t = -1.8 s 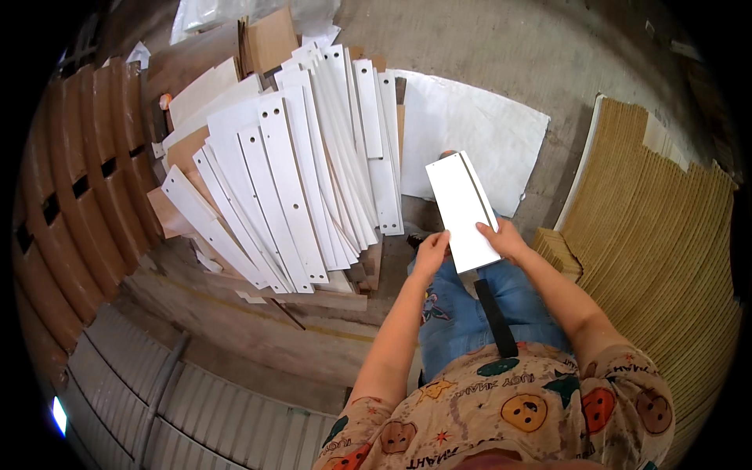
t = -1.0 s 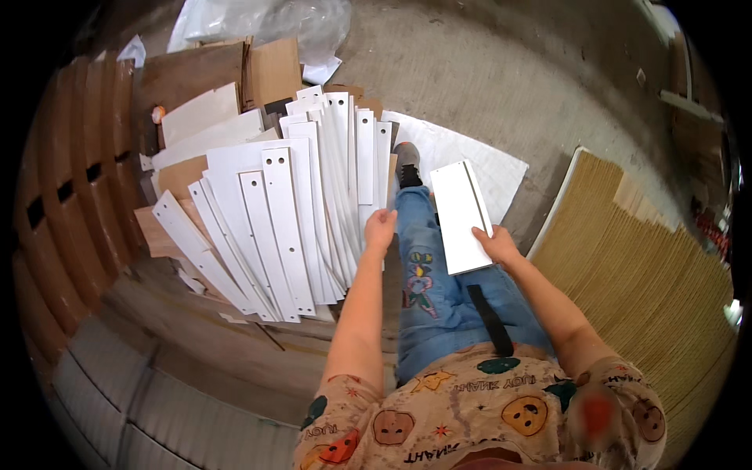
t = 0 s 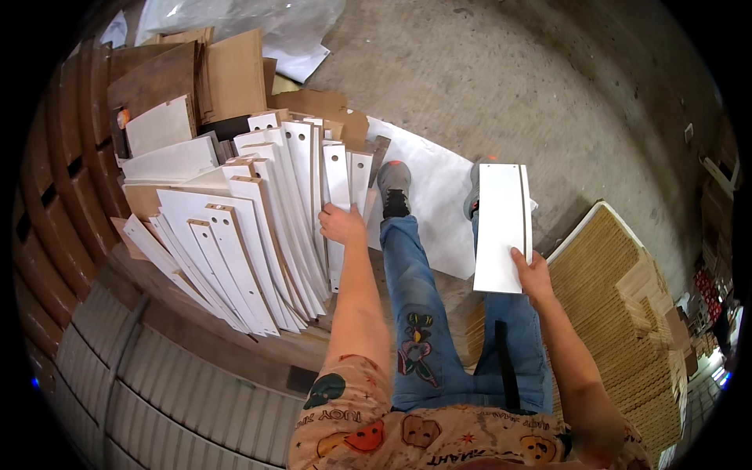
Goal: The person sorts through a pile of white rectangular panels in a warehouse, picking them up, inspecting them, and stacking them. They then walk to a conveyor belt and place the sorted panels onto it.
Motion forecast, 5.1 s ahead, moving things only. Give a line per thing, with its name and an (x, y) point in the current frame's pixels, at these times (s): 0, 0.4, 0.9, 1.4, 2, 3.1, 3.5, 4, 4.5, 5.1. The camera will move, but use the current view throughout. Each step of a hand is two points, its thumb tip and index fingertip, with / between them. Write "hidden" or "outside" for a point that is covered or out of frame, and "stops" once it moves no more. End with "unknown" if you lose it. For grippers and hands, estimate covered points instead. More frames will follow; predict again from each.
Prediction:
wide white panel with a groove: (503, 228) (519, 213) (528, 203) (330, 42) hidden hidden hidden hidden hidden hidden
narrow white panel with a hole: (338, 188) (403, 199) (478, 230) (317, 182) (77, 102) outside hidden hidden hidden hidden
left hand: (353, 207)/(331, 207) (417, 205)/(410, 205) (525, 219)/(478, 222) (212, 139)/(342, 79) unknown
right hand: (513, 250)/(514, 253) (532, 236)/(532, 239) (551, 296)/(575, 260) (622, 391)/(593, 127) unknown

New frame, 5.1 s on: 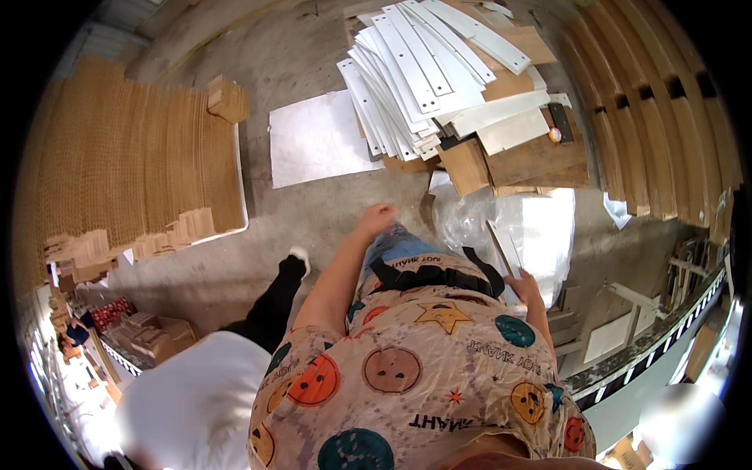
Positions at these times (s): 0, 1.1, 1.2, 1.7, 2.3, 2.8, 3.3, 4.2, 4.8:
wide white panel with a groove: (510, 250) (360, 229) (366, 237) (380, 229) (366, 217) (378, 231) stops
narrow white panel with a hole: (502, 253) (350, 237) (357, 246) (375, 237) (360, 218) (373, 234) stops
left hand: (397, 209)/(394, 213) (351, 227)/(350, 228) (359, 236)/(357, 237) (376, 227)/(377, 228) (362, 215)/(361, 214) (374, 232)/(374, 229) stops
right hand: (506, 279)/(519, 270) (402, 215)/(405, 203) (424, 212)/(427, 203) (416, 174)/(409, 164) (414, 150)/(405, 149) (414, 150)/(409, 148) (413, 150)/(408, 148) (414, 152)/(403, 143) (412, 151)/(402, 144)

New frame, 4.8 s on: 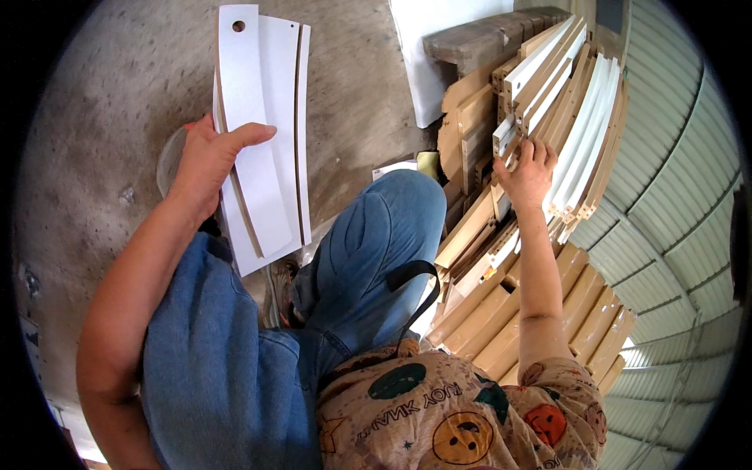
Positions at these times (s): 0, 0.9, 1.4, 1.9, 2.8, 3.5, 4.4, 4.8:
wide white panel with a groove: (273, 141) (272, 144) (283, 126) (519, 79) (491, 208) (475, 209) (432, 175) (431, 174)
narrow white panel with a hole: (250, 134) (251, 133) (252, 117) (561, 75) (485, 211) (487, 200) (440, 160) (439, 159)
left hand: (271, 128)/(252, 114) (271, 129)/(256, 115) (271, 114)/(256, 97) (608, 97)/outside (503, 239)/(476, 167) (509, 212)/(486, 150) (473, 165)/(448, 122) (473, 163)/(445, 124)
right hand: (504, 159)/(524, 143) (506, 162)/(526, 148) (499, 159)/(519, 146) (504, 149)/(508, 143) (500, 101)/(517, 82) (527, 188)/(533, 184) (508, 205)/(508, 186) (522, 206)/(522, 185)

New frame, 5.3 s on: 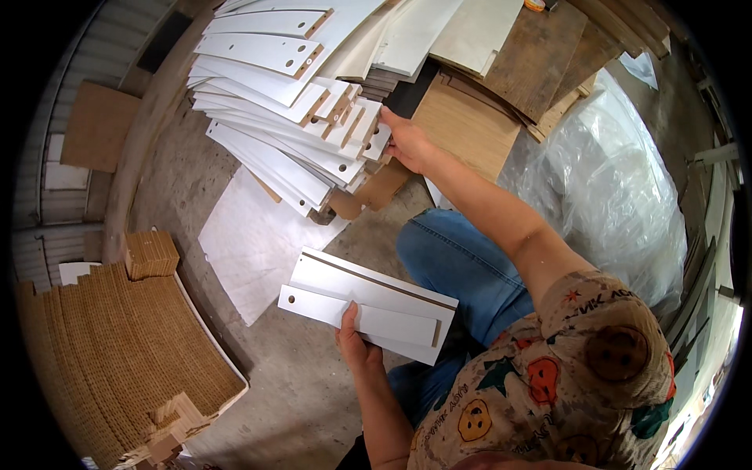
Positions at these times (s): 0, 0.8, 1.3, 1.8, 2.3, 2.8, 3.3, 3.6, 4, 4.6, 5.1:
wide white panel with a groove: (372, 303) (381, 297) (378, 302) (382, 303) (384, 300) (382, 304) (385, 300) (385, 302) (381, 302) (397, 294) (374, 300)
narrow white panel with a hole: (358, 316) (364, 310) (362, 317) (367, 318) (369, 317) (367, 325) (374, 320) (373, 323) (372, 321) (379, 312) (356, 315)
large thin white panel: (280, 41) (282, 29) (272, 34) (276, 38) (280, 42) hidden hidden hidden hidden (339, 13) (294, 22)
left hand: (353, 306)/(349, 296) (362, 303)/(353, 292) (360, 307)/(351, 295) (365, 309)/(357, 300) (366, 307)/(358, 300) (371, 315)/(362, 306) (385, 314)/(376, 303) (382, 316)/(374, 306) (381, 315)/(374, 304) (370, 317)/(363, 307) (353, 308)/(350, 294)
right hand: (383, 107)/(367, 119) (335, 37)/(334, 48) (325, 31)/(328, 32) outside (326, 23)/(317, 24) outside outside outside outside (352, 12)/(352, 13) (406, 71)/(421, 60)

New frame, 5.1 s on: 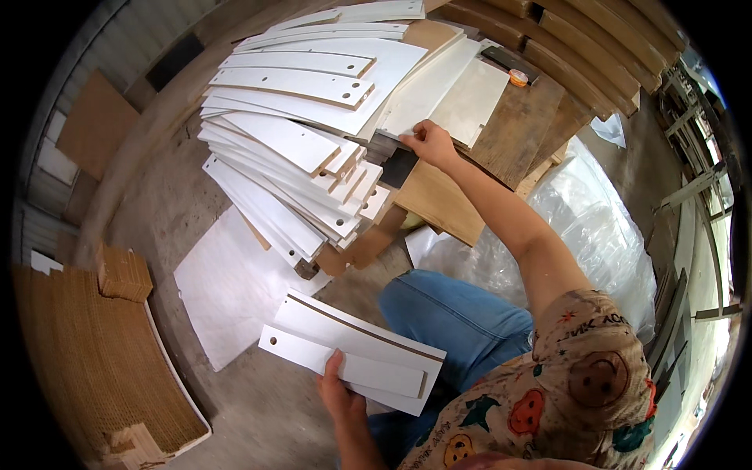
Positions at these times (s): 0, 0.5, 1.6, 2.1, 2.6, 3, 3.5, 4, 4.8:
wide white panel with a groove: (358, 349) (357, 352) (375, 334) stops
narrow white panel with a hole: (341, 362) (340, 363) (356, 350) stops
large thin white panel: (317, 75) (317, 75) (317, 75) (313, 73) (314, 76) (318, 76) (317, 81) (322, 76) (332, 68)
left hand: (339, 354)/(334, 343) (340, 356)/(333, 345) (358, 340)/(352, 334) stops
right hand: (402, 140)/(416, 131) (400, 146)/(411, 130) (406, 114)/(408, 119) (371, 94)/(370, 107) (375, 94)/(375, 107) (389, 91)/(387, 103) (383, 101)/(384, 115) (390, 108)/(391, 118) (363, 199)/(372, 159)

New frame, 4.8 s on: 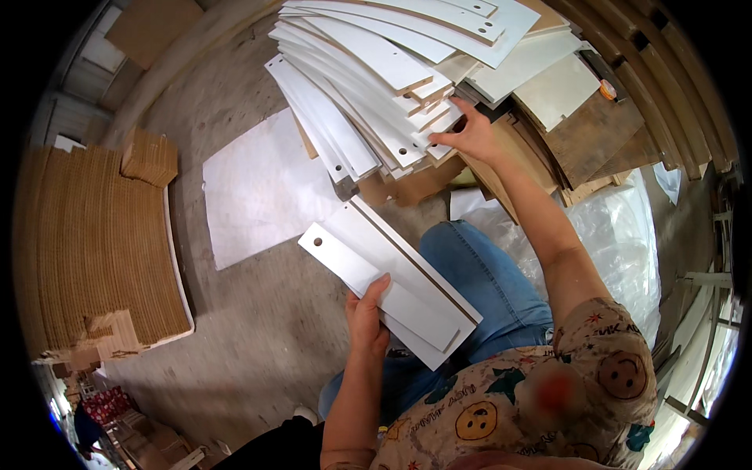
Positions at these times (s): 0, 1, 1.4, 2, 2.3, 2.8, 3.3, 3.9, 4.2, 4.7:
wide white panel with a groove: (401, 280) (388, 281) (367, 284) (377, 271) (372, 276) (378, 284) (360, 419) (125, 373) (64, 232) (50, 177)
narrow white panel with a hole: (377, 287) (370, 289) (352, 295) (364, 279) (360, 290) (368, 304) (345, 437) (116, 389) (59, 258) (46, 178)
left hand: (385, 277)/(375, 269) (378, 283)/(374, 272) (358, 284)/(356, 274) (375, 275)/(375, 269) (372, 284)/(373, 281) (368, 297)/(370, 293) (351, 434)/(340, 413) (110, 389)/(146, 355) (56, 286)/(90, 274) (48, 184)/(74, 172)
right hand: (433, 137)/(452, 103) (436, 155)/(443, 145) (436, 144)/(435, 141) (434, 145)/(429, 154) (434, 148)/(426, 155) (438, 143)/(429, 160) (376, 355)/(405, 360) (105, 449)/(153, 387) unknown

